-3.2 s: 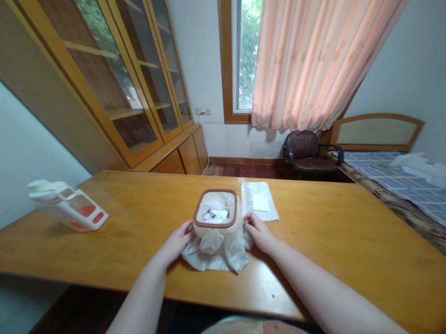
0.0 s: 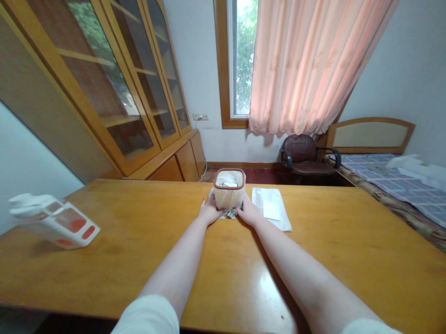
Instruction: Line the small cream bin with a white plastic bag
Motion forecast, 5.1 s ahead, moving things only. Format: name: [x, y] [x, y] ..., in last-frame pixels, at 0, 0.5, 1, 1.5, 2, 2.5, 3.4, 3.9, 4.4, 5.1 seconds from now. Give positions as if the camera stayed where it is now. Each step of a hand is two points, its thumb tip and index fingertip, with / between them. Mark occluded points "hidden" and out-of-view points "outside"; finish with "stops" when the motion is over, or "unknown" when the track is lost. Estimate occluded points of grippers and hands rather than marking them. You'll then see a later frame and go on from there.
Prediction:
brown bin rim ring: [229, 178] [238, 178] stops
flat white packet of bags: [271, 209] [271, 209] [274, 205] [275, 203] [275, 204] [280, 205] stops
left hand: [226, 210]/[222, 196] [228, 209]/[225, 201] [230, 208]/[227, 201] [233, 206]/[230, 202] [221, 203]/[218, 191] [247, 243]/[250, 234] [253, 245]/[248, 228] [253, 245]/[247, 227] [253, 245]/[247, 227] [244, 227]/[247, 222]
right hand: [236, 209]/[237, 195] [249, 207]/[245, 195] [267, 219]/[268, 208] [263, 217]/[268, 203] [265, 215]/[271, 202] [261, 233]/[262, 234] [259, 243]/[261, 227] [259, 243]/[262, 226] [259, 243]/[261, 226] [264, 234]/[259, 225]

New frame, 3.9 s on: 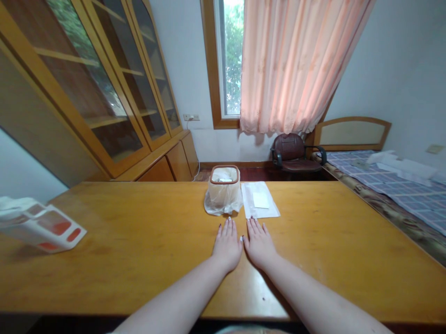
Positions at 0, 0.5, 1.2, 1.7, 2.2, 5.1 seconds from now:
small cream bin: [224, 189] [224, 189] [224, 189] [225, 190] [224, 194] [228, 211]
white plastic bag: [224, 196] [224, 196] [224, 196] [225, 196] [224, 201] [232, 224]
brown bin rim ring: [225, 174] [225, 174] [225, 174] [224, 176] [225, 178] [229, 190]
left hand: [240, 238]/[234, 222] [240, 238]/[235, 222] [230, 222]/[234, 217] [218, 199]/[209, 190] [209, 199]/[211, 195] [232, 218]/[224, 195]
right hand: [245, 236]/[248, 221] [245, 236]/[248, 220] [249, 227]/[245, 220] [233, 205]/[242, 190] [236, 201]/[238, 191] [229, 199]/[228, 202]

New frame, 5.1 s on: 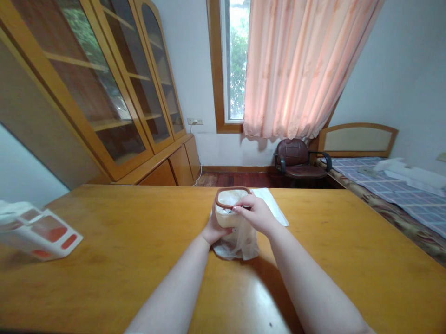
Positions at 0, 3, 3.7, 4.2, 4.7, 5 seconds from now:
white plastic bag: [236, 234] [230, 229] [230, 229] [230, 229] [231, 227] [233, 224]
brown bin rim ring: [233, 199] [320, 223] stops
flat white packet of bags: [270, 205] [270, 205] [274, 208] [277, 212] stops
left hand: [236, 229]/[227, 202] [196, 203]/[209, 194] [202, 201]/[210, 198] [215, 213]/[214, 209] stops
right hand: [233, 208]/[231, 212] [328, 212]/[325, 208] [258, 212]/[267, 202] [250, 211]/[254, 208] [251, 204]/[251, 206] [258, 194]/[256, 191]

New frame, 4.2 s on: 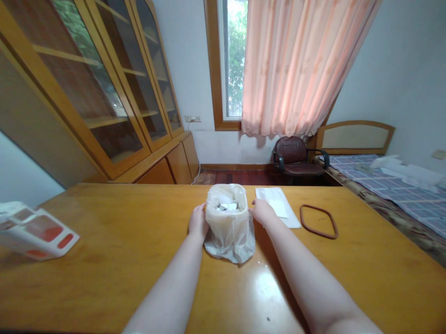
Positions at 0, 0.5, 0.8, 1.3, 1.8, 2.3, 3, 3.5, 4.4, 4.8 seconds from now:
white plastic bag: [229, 227] [229, 225] [231, 221] [231, 209] [232, 199] [233, 199] [243, 203] [239, 200] [236, 182] [227, 176]
left hand: [213, 211]/[212, 208] [212, 210]/[211, 209] [212, 209]/[211, 207] [199, 186]/[202, 179] [194, 174]/[199, 168] [189, 184]/[185, 169] [217, 209]/[216, 206] [190, 180]/[190, 178] [209, 199]/[208, 181] [187, 173]/[184, 175]
right hand: [249, 209]/[252, 206] [250, 202]/[250, 204] [256, 192]/[255, 189] [272, 179]/[272, 174] [277, 178]/[276, 174] [303, 170]/[309, 167] [292, 182]/[291, 173] [302, 178]/[303, 173] [299, 171]/[302, 174] [270, 188]/[282, 160]

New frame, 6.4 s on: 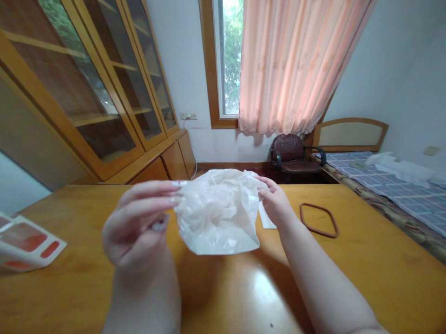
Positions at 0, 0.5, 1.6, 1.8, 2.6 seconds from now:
white plastic bag: [220, 211] [226, 211] [263, 215] [264, 217] [234, 238]
left hand: [163, 215]/[175, 199] [216, 191]/[214, 167] [240, 244]/[250, 237] [228, 229]/[248, 208] unknown
right hand: [255, 189]/[255, 181] [265, 186]/[273, 163] [309, 179]/[306, 174] [333, 175]/[333, 168] [257, 227]/[257, 222]

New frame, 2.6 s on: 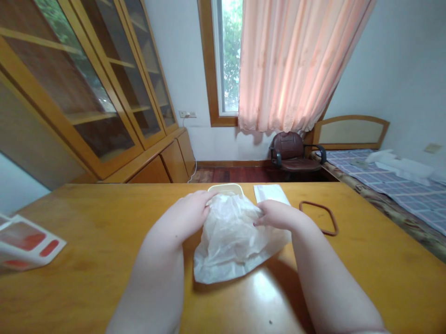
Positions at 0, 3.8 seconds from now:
white plastic bag: [233, 237] [268, 206]
right hand: [256, 225]/[256, 220] [271, 176]/[268, 178]

